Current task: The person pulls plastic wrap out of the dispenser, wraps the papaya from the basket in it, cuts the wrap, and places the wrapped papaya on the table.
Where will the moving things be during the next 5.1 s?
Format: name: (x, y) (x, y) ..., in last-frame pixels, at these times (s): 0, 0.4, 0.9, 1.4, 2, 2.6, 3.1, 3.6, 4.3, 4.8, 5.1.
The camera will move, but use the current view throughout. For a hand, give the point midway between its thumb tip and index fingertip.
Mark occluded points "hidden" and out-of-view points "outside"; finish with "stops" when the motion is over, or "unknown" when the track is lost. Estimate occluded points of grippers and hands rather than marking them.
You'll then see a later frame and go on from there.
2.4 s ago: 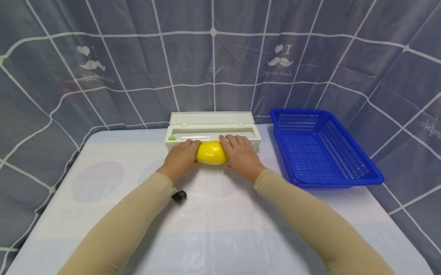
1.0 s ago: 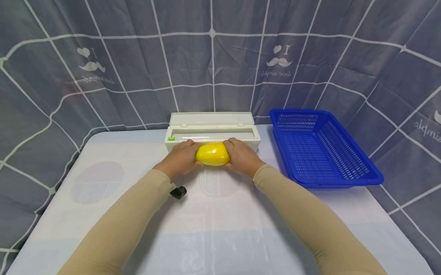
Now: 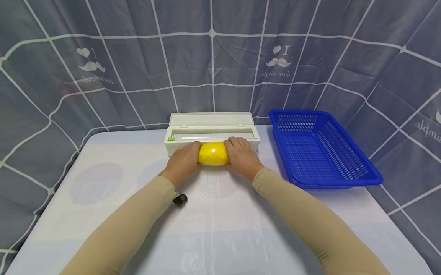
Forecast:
left hand: (199, 153) (198, 155) (199, 158) (198, 159) (197, 159) (198, 159) (197, 160) (197, 157) (192, 159) (185, 160) (179, 157)

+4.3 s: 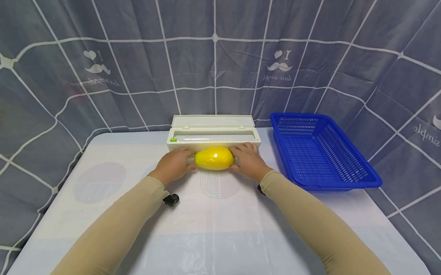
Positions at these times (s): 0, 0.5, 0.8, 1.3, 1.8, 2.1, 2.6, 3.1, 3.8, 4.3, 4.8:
left hand: (193, 160) (187, 161) (180, 157) (166, 141) (168, 137) (172, 137) stops
right hand: (226, 159) (226, 159) (225, 159) (225, 160) (222, 156) (215, 148) (185, 138) (166, 140) (171, 141) (176, 140) (182, 140)

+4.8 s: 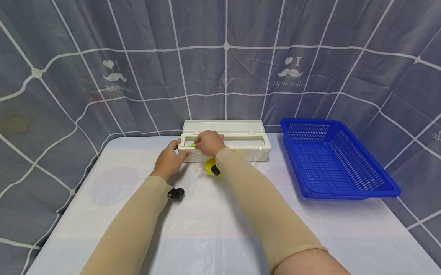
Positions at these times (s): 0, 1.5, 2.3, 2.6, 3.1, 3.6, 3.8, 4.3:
green slide cutter: (193, 145) (218, 145) (225, 146) (225, 144) (226, 145) (248, 144) (253, 144) (265, 144)
right hand: (192, 145) (217, 145) (224, 145) (223, 144) (223, 145) (246, 144) (251, 144) (265, 143)

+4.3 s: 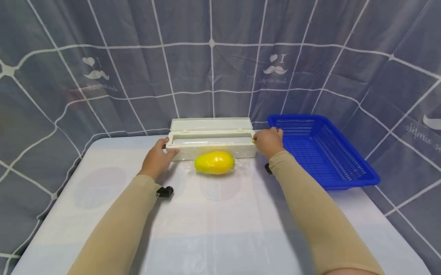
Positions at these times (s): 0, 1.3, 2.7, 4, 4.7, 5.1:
yellow papaya: (215, 163) (215, 163) (215, 163) (215, 171) stops
clear plastic wrap sheet: (215, 157) (213, 155) (214, 164) (215, 169) stops
left hand: (170, 143) (176, 147) (183, 163) (197, 173) (194, 175) (195, 177)
right hand: (253, 139) (240, 144) (245, 157) (230, 167) (232, 172) (232, 175)

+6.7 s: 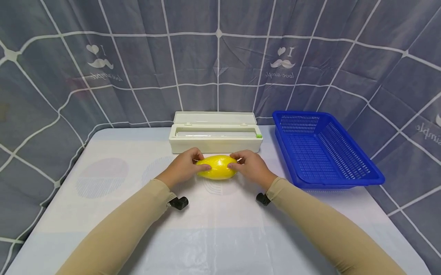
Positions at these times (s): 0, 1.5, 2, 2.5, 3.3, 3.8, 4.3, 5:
clear plastic wrap sheet: (217, 167) (216, 168) (215, 171) (215, 176) (216, 178) (216, 178) (215, 178) (215, 171)
left hand: (205, 165) (206, 169) (208, 171) (212, 174) (206, 186) (204, 204) (206, 202) (209, 190)
right hand: (227, 162) (223, 160) (221, 157) (222, 160) (218, 170) (217, 170) (217, 169) (214, 190)

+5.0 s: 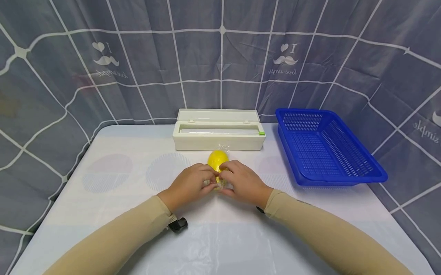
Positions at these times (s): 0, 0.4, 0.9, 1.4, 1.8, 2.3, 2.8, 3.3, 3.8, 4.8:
left hand: (213, 186) (213, 179) (217, 176) (216, 174) (215, 167) (216, 172) (214, 171) (216, 171) (218, 170) (210, 158)
right hand: (218, 187) (218, 177) (220, 178) (219, 168) (218, 168) (219, 168) (220, 170) (219, 169) (222, 160) (233, 165)

